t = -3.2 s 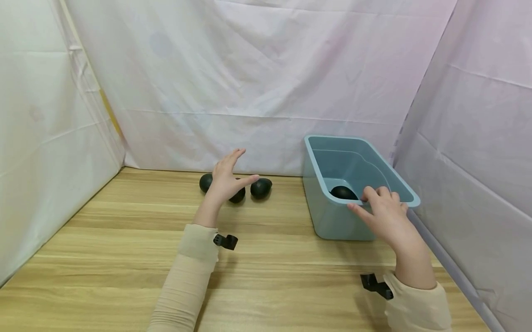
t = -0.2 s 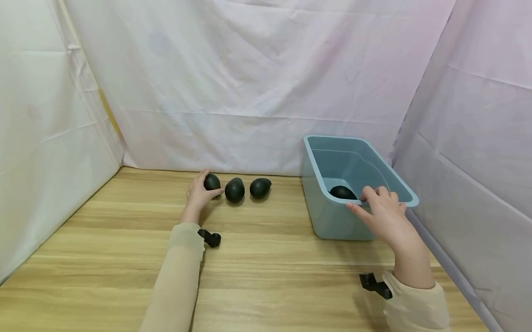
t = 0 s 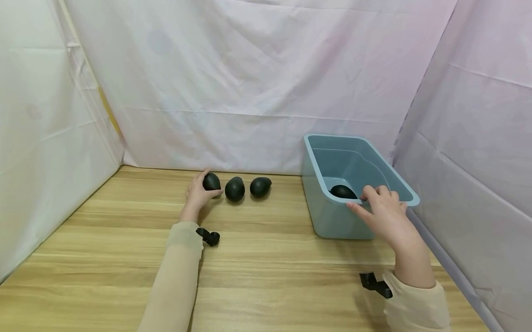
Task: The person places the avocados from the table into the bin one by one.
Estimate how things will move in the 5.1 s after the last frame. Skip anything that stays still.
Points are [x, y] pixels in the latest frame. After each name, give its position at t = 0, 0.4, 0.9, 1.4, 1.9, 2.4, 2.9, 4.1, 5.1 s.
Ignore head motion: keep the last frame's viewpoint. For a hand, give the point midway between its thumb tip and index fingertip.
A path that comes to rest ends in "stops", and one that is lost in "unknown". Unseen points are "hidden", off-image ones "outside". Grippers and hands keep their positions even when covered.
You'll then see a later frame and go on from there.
dark green avocado: [211, 183] [210, 183] [209, 183] [209, 183] [208, 180] [208, 177] [210, 173] [214, 164] [221, 159]
left hand: [215, 179] [213, 180] [211, 179] [211, 179] [212, 176] [213, 173] [214, 169] [219, 160] [226, 154]

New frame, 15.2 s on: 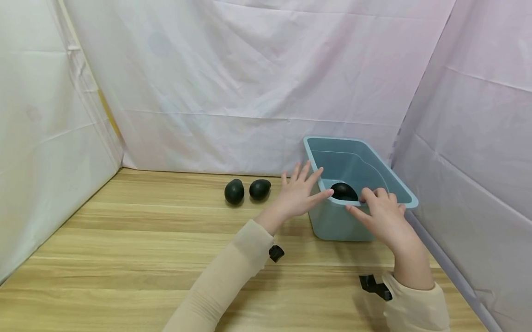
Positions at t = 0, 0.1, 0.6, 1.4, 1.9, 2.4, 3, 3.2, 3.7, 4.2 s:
left hand: [329, 178] [327, 179] [319, 180] [306, 179] [300, 177] [294, 174] [285, 168] unknown

